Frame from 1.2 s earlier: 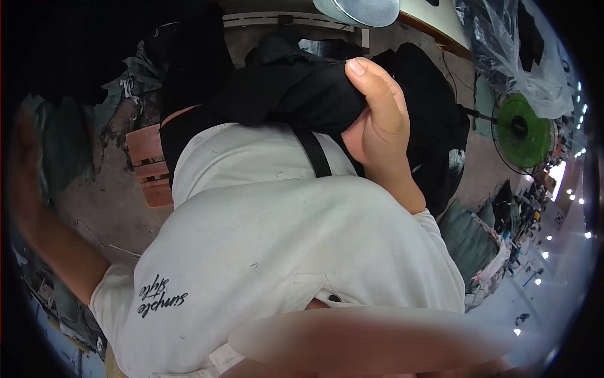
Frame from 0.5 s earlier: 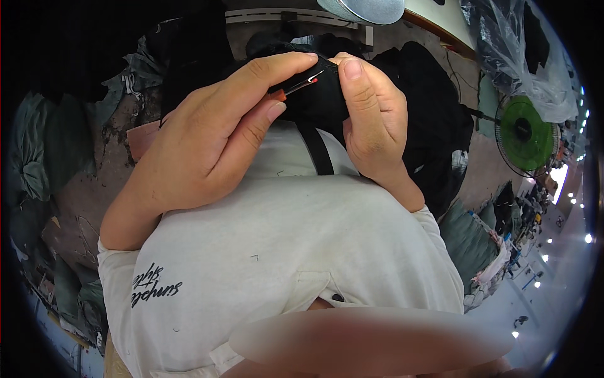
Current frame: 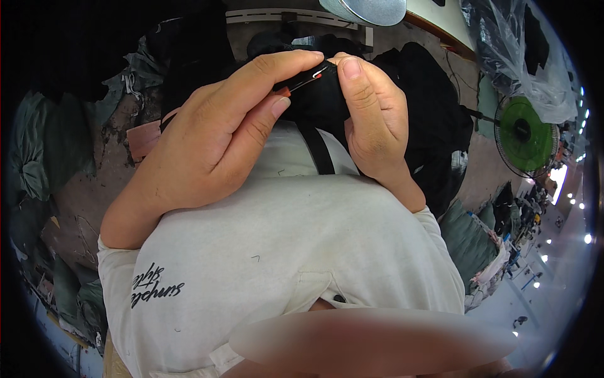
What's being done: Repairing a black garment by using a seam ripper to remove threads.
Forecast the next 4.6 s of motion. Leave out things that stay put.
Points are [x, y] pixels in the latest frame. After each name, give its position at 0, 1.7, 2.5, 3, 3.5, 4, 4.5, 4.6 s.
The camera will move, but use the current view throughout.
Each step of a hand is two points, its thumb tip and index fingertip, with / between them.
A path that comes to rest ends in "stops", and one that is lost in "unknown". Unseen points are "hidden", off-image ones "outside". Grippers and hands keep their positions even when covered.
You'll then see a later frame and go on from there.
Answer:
black garment: [313, 96] [283, 89] [275, 84] [290, 84] [311, 99] [328, 83] [342, 86] [343, 91]
orange-handled seam ripper: [285, 92] [185, 78] [143, 22] [237, 79] [233, 69] [252, 85] [271, 102] [277, 100]
left hand: [277, 104]/[315, 59] [206, 81]/[190, 3] [156, 11]/[179, 25] [282, 101]/[299, 49] [288, 70]/[298, 58] [204, 25]/[214, 29] [310, 101]/[335, 70] [313, 108]/[340, 84]
right hand: [345, 63]/[331, 101] [308, 77]/[299, 83] [302, 96]/[296, 86] [314, 91]/[304, 88] [345, 78]/[324, 95] [377, 119]/[384, 83] [354, 127]/[351, 116] [362, 112]/[361, 100]

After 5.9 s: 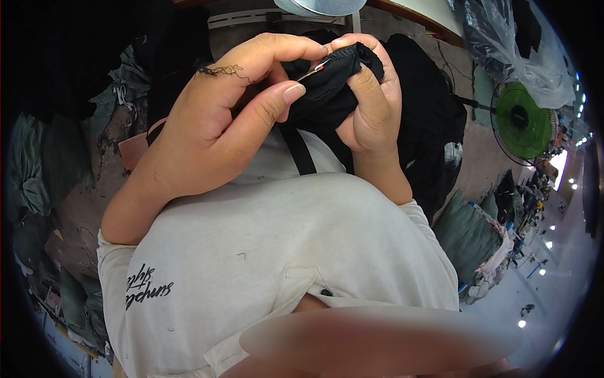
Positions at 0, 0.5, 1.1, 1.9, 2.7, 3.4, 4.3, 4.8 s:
black garment: [327, 90] [325, 93] [322, 92] [322, 102] [309, 85] [302, 90] [316, 87] [315, 88]
orange-handled seam ripper: [298, 80] [303, 78] [306, 73] [297, 76] [260, 87] [237, 52] [288, 78] [287, 75]
left hand: [290, 88]/[323, 51] [293, 83]/[321, 56] [293, 79]/[316, 55] [284, 72]/[309, 50] [306, 109]/[308, 57] [274, 54]/[288, 52] [280, 79]/[309, 36] [276, 74]/[305, 35]
right hand: [349, 62]/[340, 42] [343, 63]/[332, 44] [330, 64]/[318, 50] [338, 69]/[328, 53] [328, 57]/[328, 51] [313, 64]/[307, 59] [341, 46]/[322, 45] [333, 51]/[315, 50]

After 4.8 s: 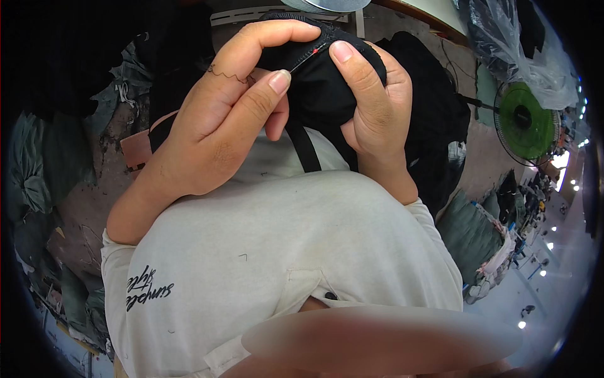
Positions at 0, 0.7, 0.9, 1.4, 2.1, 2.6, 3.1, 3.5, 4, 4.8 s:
black garment: [319, 85] [316, 86] [316, 88] [309, 98] [290, 73] [361, 114] [360, 154] [336, 120] [336, 111] [329, 98]
orange-handled seam ripper: [291, 72] [290, 70] [292, 69] [291, 58] [240, 43] [268, 71] [281, 85] [259, 55] [269, 51] [245, 27]
left hand: [280, 70]/[310, 31] [280, 68]/[308, 30] [281, 70]/[308, 32] [273, 58]/[292, 52] [275, 51]/[279, 55] [295, 87]/[329, 84] [335, 109]/[336, 98] [288, 55]/[299, 52] [314, 76]/[325, 66] [300, 41]/[313, 35]
right hand: [338, 48]/[320, 47] [327, 53]/[312, 50] [327, 56]/[312, 53] [301, 74]/[301, 64] [294, 87]/[321, 74] [413, 129]/[420, 109] [372, 102]/[381, 86] [346, 52]/[364, 43] [340, 45]/[359, 36] [336, 48]/[348, 32]

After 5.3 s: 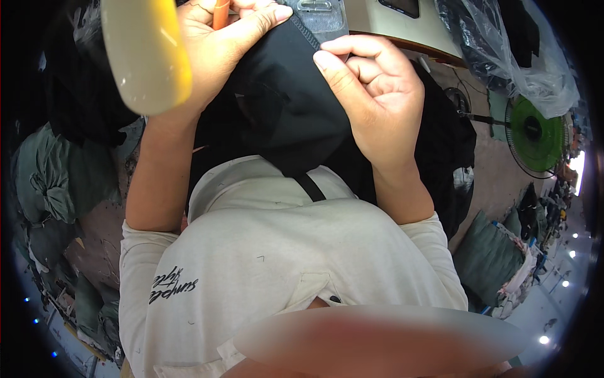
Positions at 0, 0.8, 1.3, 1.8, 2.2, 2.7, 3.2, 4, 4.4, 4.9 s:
black garment: [288, 104] [282, 83] [282, 78] [285, 82] [283, 94] [284, 122] [268, 118] [217, 141] [213, 140] [211, 142]
orange-handled seam ripper: [222, 11] [214, 23] [216, 7] [216, 3] [197, 47] [240, 152] [238, 154] [205, 193] [205, 201] [209, 200]
left hand: [267, 15]/[264, 15] [267, 24]/[251, 37] [273, 3]/[261, 14] outside [232, 34]/[225, 22] [247, 165]/[270, 149] [252, 159]/[257, 145] [205, 205]/[203, 189] [206, 212]/[201, 199] [211, 212]/[205, 198]
right hand: [325, 57]/[329, 57] [324, 68]/[324, 44] [322, 71]/[326, 44] [325, 63]/[324, 35] [313, 115]/[327, 101] [294, 173]/[305, 168] [268, 175]/[278, 169] [224, 189]/[226, 184] [220, 187]/[223, 186] [220, 189]/[221, 188]

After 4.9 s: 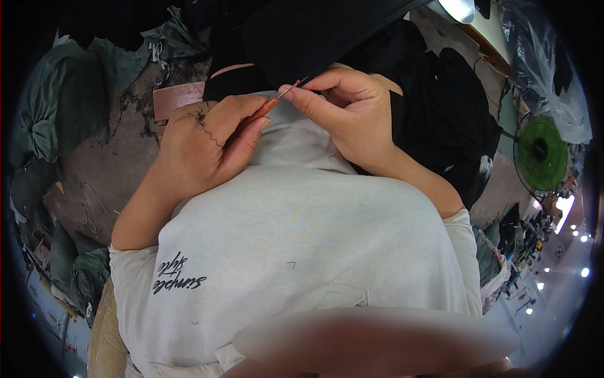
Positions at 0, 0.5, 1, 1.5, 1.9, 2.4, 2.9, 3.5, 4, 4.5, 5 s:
black garment: [304, 33] [303, 32] [304, 29] [309, 21] [308, 18] [313, 16] [313, 15] [319, 8] outside outside outside
orange-handled seam ripper: [267, 107] [271, 100] [278, 91] [286, 82] [295, 76] [299, 72] [303, 70] [325, 54] [346, 37] [368, 23] [389, 9]
left hand: [263, 124]/[264, 102] [267, 119]/[268, 103] [273, 107]/[274, 94] [281, 97]/[281, 89] [289, 91]/[285, 85] [290, 84]/[286, 81] [299, 84]/[293, 80] [322, 67]/[310, 65] [342, 50]/[329, 48] [364, 36]/[352, 35] [384, 21]/[371, 20]
right hand: [292, 93]/[294, 92] [286, 97]/[291, 92] [289, 98]/[288, 92] [291, 99]/[289, 93] [290, 101]/[290, 96] [289, 98]/[289, 96] [286, 101]/[287, 98] [282, 104]/[287, 96] [283, 108]/[282, 94] [289, 111]/[283, 99] [288, 112]/[281, 104]

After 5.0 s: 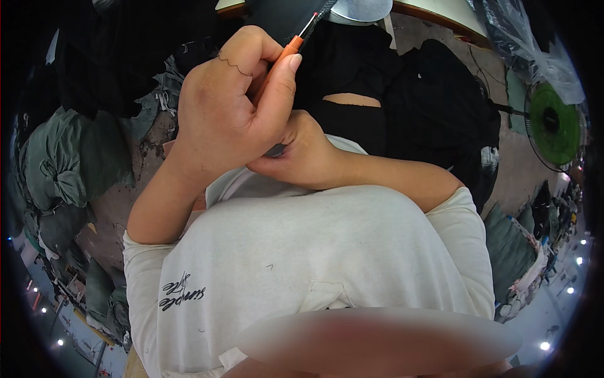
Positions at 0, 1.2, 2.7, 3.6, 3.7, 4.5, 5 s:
black garment: [281, 17] outside outside outside outside outside [252, 105]
orange-handled seam ripper: [292, 48] [321, 6] [325, 9] [327, 7] [328, 7] outside outside
left hand: [292, 62]/[278, 68] [325, 15]/[307, 27] [325, 21]/[307, 33] [326, 19]/[308, 30] [326, 18]/[308, 29] [340, 7]/[317, 20] outside
right hand: [250, 162]/[243, 157] [249, 168]/[250, 164] [246, 167]/[248, 165] [246, 168]/[249, 165] [247, 168]/[248, 166] [250, 171]/[249, 169] [246, 170]/[253, 167]

